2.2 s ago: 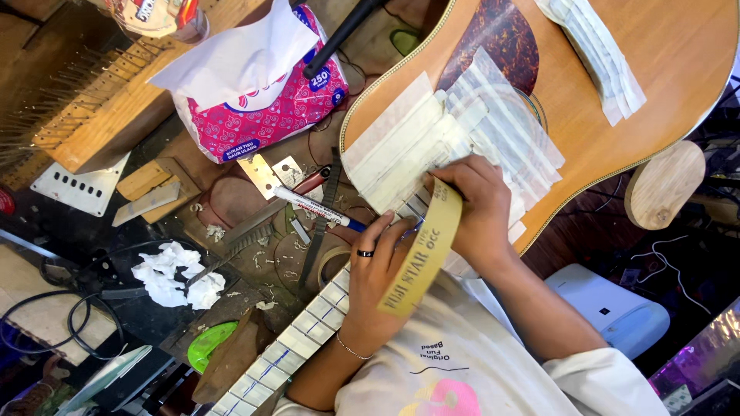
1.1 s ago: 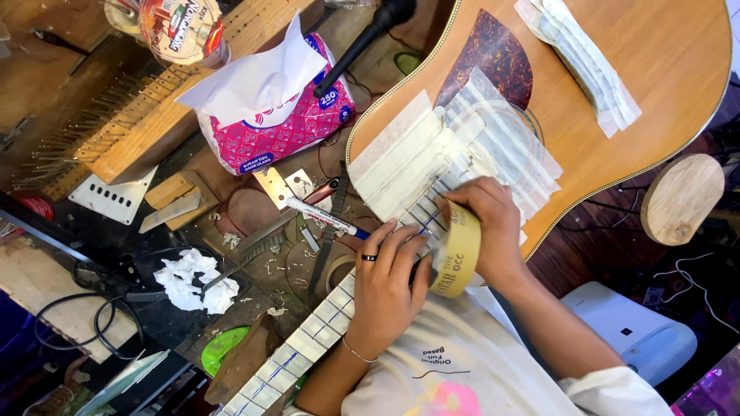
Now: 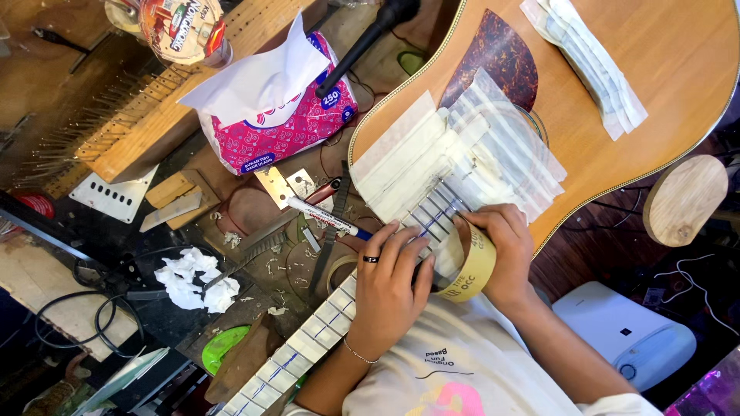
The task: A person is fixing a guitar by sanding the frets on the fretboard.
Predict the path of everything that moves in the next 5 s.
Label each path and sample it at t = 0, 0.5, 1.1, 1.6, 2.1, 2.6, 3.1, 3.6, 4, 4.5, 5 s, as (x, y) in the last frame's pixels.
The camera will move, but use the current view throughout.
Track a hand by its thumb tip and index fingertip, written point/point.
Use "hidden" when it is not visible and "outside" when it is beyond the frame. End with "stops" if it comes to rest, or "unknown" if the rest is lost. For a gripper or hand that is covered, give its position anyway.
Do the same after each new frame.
yellow-backed sandpaper strip: (475, 267) (471, 276) (470, 279) (480, 288) (479, 302) (599, 320) (621, 364) (507, 312) (459, 260) (447, 237) (463, 255)
left hand: (430, 255)/(427, 242) (433, 255)/(428, 238) (435, 257)/(428, 241) (437, 257)/(434, 242) (443, 259)/(436, 247) (510, 311)/(495, 297) (504, 317)/(500, 307) (425, 287)/(429, 267) (418, 272)/(423, 257) (418, 266)/(425, 256) (421, 264)/(428, 253)
right hand: (458, 223)/(465, 216) (455, 217)/(462, 216) (459, 219)/(464, 218) (463, 223)/(470, 222) (480, 237)/(486, 238) (494, 276)/(484, 274) (498, 303)/(497, 290) (478, 232)/(480, 225) (467, 224)/(474, 219) (452, 201)/(450, 196) (469, 220)/(472, 216)

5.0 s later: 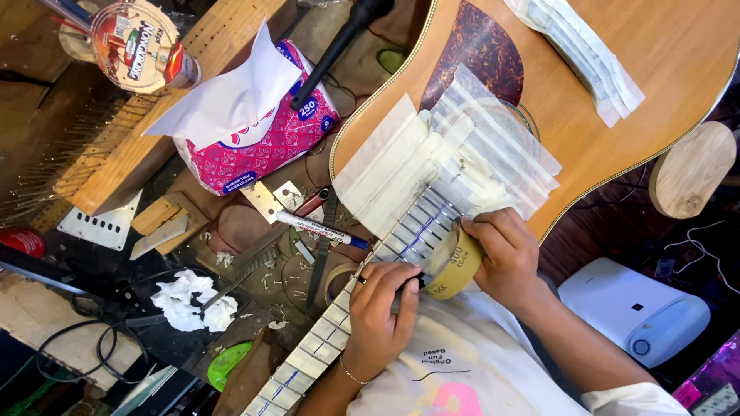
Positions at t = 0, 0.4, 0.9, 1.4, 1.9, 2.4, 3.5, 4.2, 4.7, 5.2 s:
yellow-backed sandpaper strip: (456, 268) (443, 250) (430, 241) (418, 236) (424, 237) (442, 255) (437, 256) (421, 251) (424, 246) (440, 256)
left hand: (411, 282)/(418, 270) (408, 284)/(414, 270) (407, 283)/(412, 269) (408, 284)/(413, 270) (411, 282)/(417, 269) (409, 288)/(414, 275) (407, 294)/(416, 285) (404, 296)/(411, 288) (408, 294)/(415, 280) (413, 292)/(421, 279)
right hand: (461, 228)/(464, 224) (447, 214)/(445, 209) (436, 200)/(429, 197) (431, 193)/(429, 201) (434, 194)/(431, 199) (448, 219)/(447, 212) (432, 215)/(445, 212) (422, 198)/(426, 201) (436, 204)/(431, 208) (447, 216)/(446, 213)

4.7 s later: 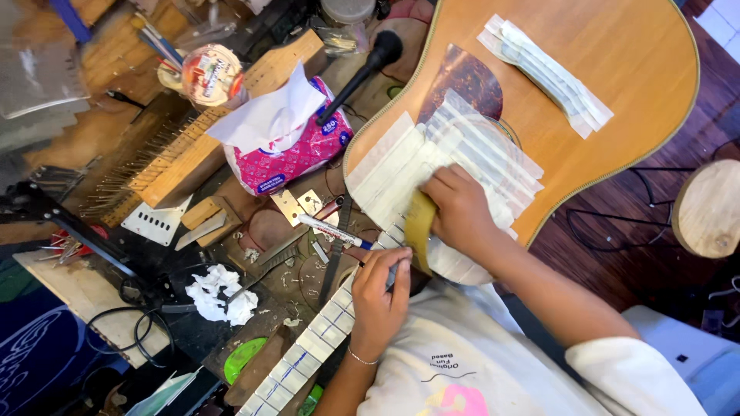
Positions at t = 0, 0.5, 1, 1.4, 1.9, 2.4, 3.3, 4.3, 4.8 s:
yellow-backed sandpaper strip: (419, 228) (434, 237) (479, 258) (496, 247) (489, 245) (457, 249) (431, 243) (431, 243) (427, 237)
left hand: (402, 263)/(410, 254) (407, 262)/(415, 253) (408, 255)/(414, 248) (414, 245)/(416, 247) (416, 242)/(416, 242) (410, 258)/(415, 249) (396, 268)/(404, 258) stops
right hand: (430, 196)/(426, 199) (441, 207)/(440, 204) (474, 226)/(479, 227) (479, 220)/(482, 208) (473, 219)/(479, 209) (454, 215)/(459, 211) (439, 210)/(442, 211) (439, 206)/(442, 206) (429, 199)/(436, 199)

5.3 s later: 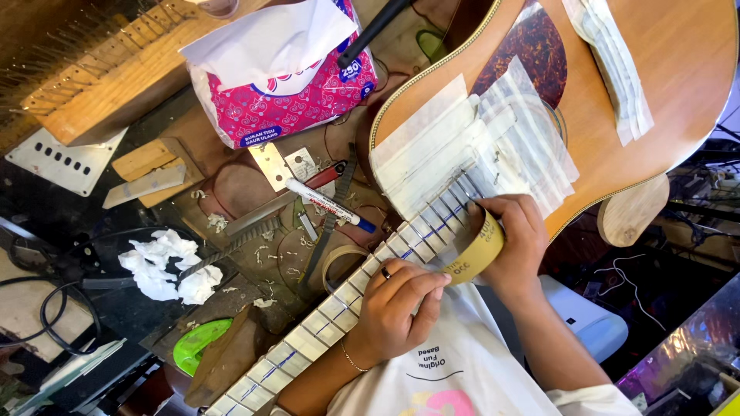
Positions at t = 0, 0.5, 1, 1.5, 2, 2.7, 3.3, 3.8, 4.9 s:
yellow-backed sandpaper strip: (478, 253) (458, 230) (477, 248) (493, 264) (501, 270) (480, 262) (477, 256) (505, 276) (491, 267)
left hand: (437, 287)/(446, 278) (438, 288)/(446, 277) (444, 288)/(450, 277) (445, 283)/(453, 278) (442, 281)/(450, 274) (446, 286)/(454, 279) (441, 280)/(449, 273) (439, 272)/(444, 264) (443, 278)/(451, 271)
right hand: (474, 203)/(478, 203) (453, 179)/(459, 184) (464, 200)/(472, 199) (482, 216)/(491, 216) (487, 225)/(496, 223) (466, 223)/(480, 214) (465, 216)/(478, 208) (495, 234)/(500, 229) (492, 228)/(498, 224)

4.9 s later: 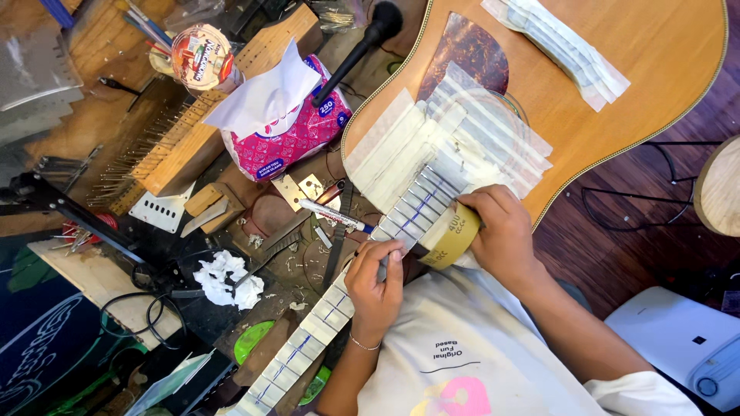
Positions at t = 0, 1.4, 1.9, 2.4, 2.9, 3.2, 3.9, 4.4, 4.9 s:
yellow-backed sandpaper strip: (451, 239) (394, 355) (375, 327) (440, 322) (439, 258) (456, 249) (489, 254) (505, 253) (515, 242)
left hand: (395, 248)/(404, 243) (393, 283)/(383, 272) (396, 290)/(384, 273) (376, 295)/(372, 289) (382, 306)/(393, 306) (381, 299)/(372, 277) (408, 291)/(400, 281) (427, 294)/(405, 267) (433, 290)/(394, 251)
right hand: (457, 207)/(461, 202) (398, 295)/(390, 286) (402, 292)/(395, 284) (389, 302)/(393, 248) (403, 266)/(393, 253) (401, 268)/(402, 258) (416, 267)/(416, 271) (426, 266)/(420, 265) (432, 275)/(431, 269)

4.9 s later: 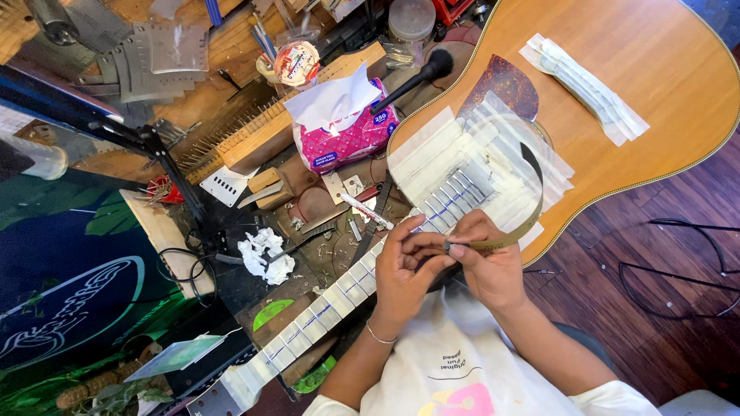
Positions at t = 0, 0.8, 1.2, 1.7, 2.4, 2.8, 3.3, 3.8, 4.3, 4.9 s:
yellow-backed sandpaper strip: (530, 220) (554, 204) (546, 195) (549, 195) (474, 154) (512, 187) (531, 187) (535, 189) (532, 180) (477, 156)
left hand: (451, 257)/(422, 217) (449, 208)/(436, 187) (453, 201)/(439, 178) (448, 196)/(438, 177) (450, 202)/(439, 183) (455, 203)/(442, 182) (458, 199)/(440, 178) (455, 199)/(439, 177) (456, 205)/(440, 180) (457, 209)/(442, 182)
right hand: (452, 245)/(452, 240) (475, 206)/(482, 199) (476, 202)/(479, 194) (473, 205)/(476, 197) (450, 183)/(450, 179) (461, 195)/(464, 188) (465, 198)/(464, 195) (464, 196)/(464, 193) (467, 199)/(467, 196) (450, 178)/(453, 179)

